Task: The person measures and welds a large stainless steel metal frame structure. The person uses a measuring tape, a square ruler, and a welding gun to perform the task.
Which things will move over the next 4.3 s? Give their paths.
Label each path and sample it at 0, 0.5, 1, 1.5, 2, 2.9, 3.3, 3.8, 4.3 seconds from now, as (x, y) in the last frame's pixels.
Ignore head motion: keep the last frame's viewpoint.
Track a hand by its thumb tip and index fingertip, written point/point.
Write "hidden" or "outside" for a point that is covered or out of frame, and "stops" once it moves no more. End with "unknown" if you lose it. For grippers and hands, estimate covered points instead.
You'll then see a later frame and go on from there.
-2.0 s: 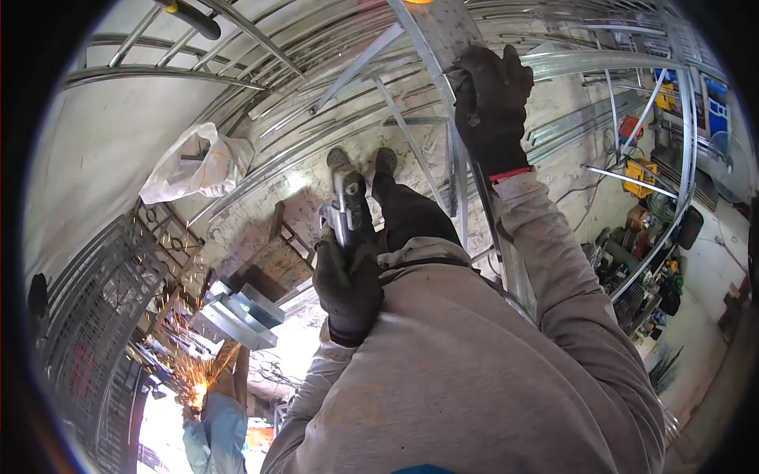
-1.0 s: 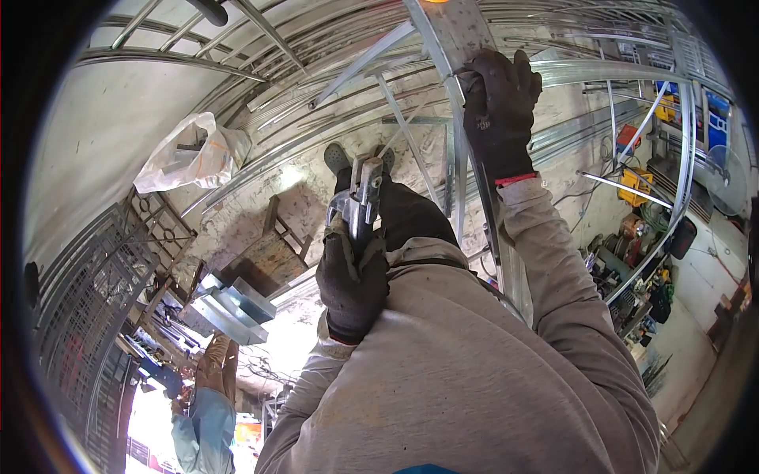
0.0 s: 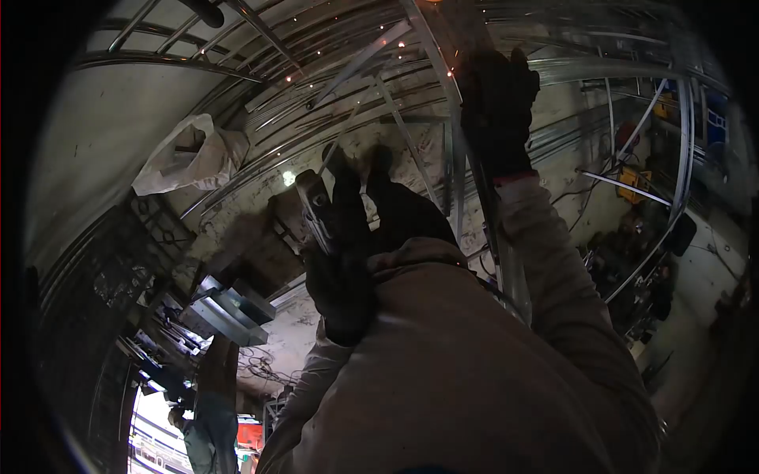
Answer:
welding electrode holder with cable: (318, 211) (307, 210) (320, 209) (320, 206) (527, 115) (583, 265) (560, 266) (529, 260) (523, 266)
left hand: (345, 251)/(329, 238) (330, 241)/(331, 231) (334, 241)/(334, 227) (341, 237)/(337, 214) (544, 154)/(539, 153) (591, 264)/(587, 274) (564, 273)/(551, 280) (533, 250)/(541, 240) (535, 238)/(548, 228)
right hand: (471, 79)/(473, 60) (478, 81)/(472, 60) (478, 83)/(469, 60) (511, 84)/(518, 60) (486, 279)/(506, 238) (566, 336)/(579, 340) (550, 292)/(561, 288) (527, 267)/(527, 265) (523, 278)/(524, 273)

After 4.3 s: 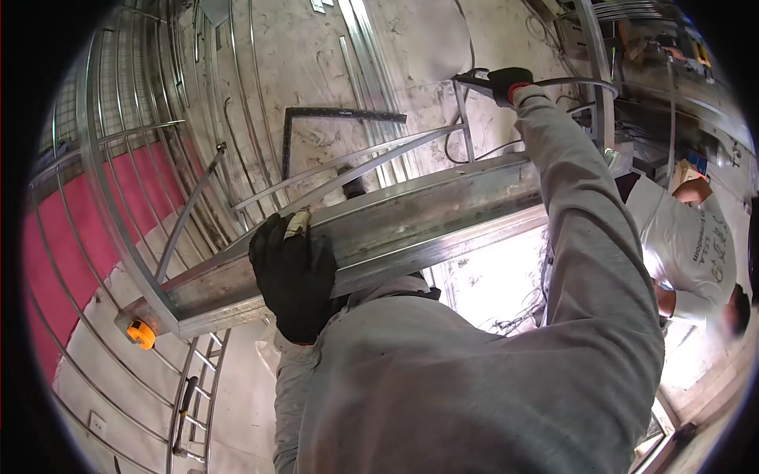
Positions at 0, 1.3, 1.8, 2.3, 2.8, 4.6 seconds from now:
black L-shaped square ruler: (304, 113) (304, 113) (304, 113) (297, 124) (296, 123) (514, 338)
left hand: (319, 238)/(303, 212) (352, 313)/(353, 300) (299, 226)/(295, 219) (294, 176)/(280, 168) (291, 176)/(285, 171) (415, 381)/(441, 371)
right hand: (499, 92)/(494, 83) (383, 293)/(384, 281) (380, 273)/(379, 268) (382, 251)/(385, 245) (392, 250)/(400, 244) (578, 356)/(585, 352)

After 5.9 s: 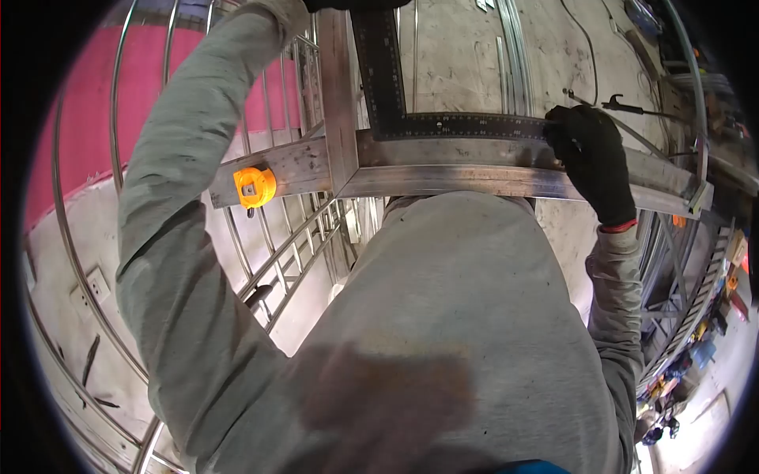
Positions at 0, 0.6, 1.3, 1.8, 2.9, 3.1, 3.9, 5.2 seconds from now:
black L-shaped square ruler: (394, 121) (389, 146) (380, 147) (378, 149) (379, 149) (379, 149) (382, 148) (385, 143)
left hand: outside (411, 36)/(383, 34) (396, 40)/(372, 40) (398, 39)/(375, 40) (403, 35)/(378, 37) (398, 37)/(376, 38) (398, 35)/(377, 36) (400, 29)/(387, 26)
right hand: (555, 130)/(557, 120) (530, 149)/(534, 139) (522, 151)/(529, 141) (521, 147)/(527, 138) (521, 148)/(524, 139) (520, 148)/(524, 139) (520, 151)/(524, 141) (521, 152)/(534, 144)

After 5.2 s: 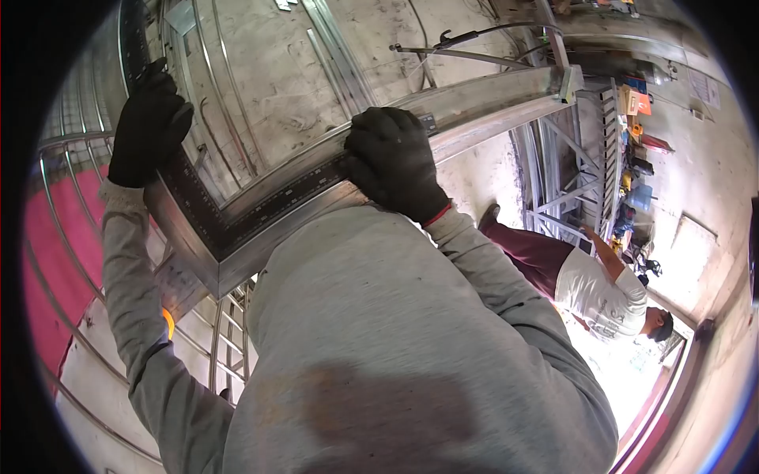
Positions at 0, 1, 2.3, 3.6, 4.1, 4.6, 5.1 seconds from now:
black L-shaped square ruler: (221, 237) (244, 143) (549, 91) (542, 67) hidden hidden hidden
claw hammer with black and yellow handle: hidden hidden (216, 434) (216, 434) (216, 434) (215, 443) (265, 473)
left hand: (183, 105)/(171, 110) (243, 31)/(216, 52) (209, 241)/(206, 225) (267, 292)/(268, 273) (222, 412)/(218, 407) (217, 462)/(212, 459) outside
right hand: (348, 162)/(358, 146) (315, 220)/(310, 173) (533, 103)/(541, 99) (507, 94)/(517, 67) (333, 139)/(320, 99) (137, 209)/(129, 169) (124, 154)/(130, 187)

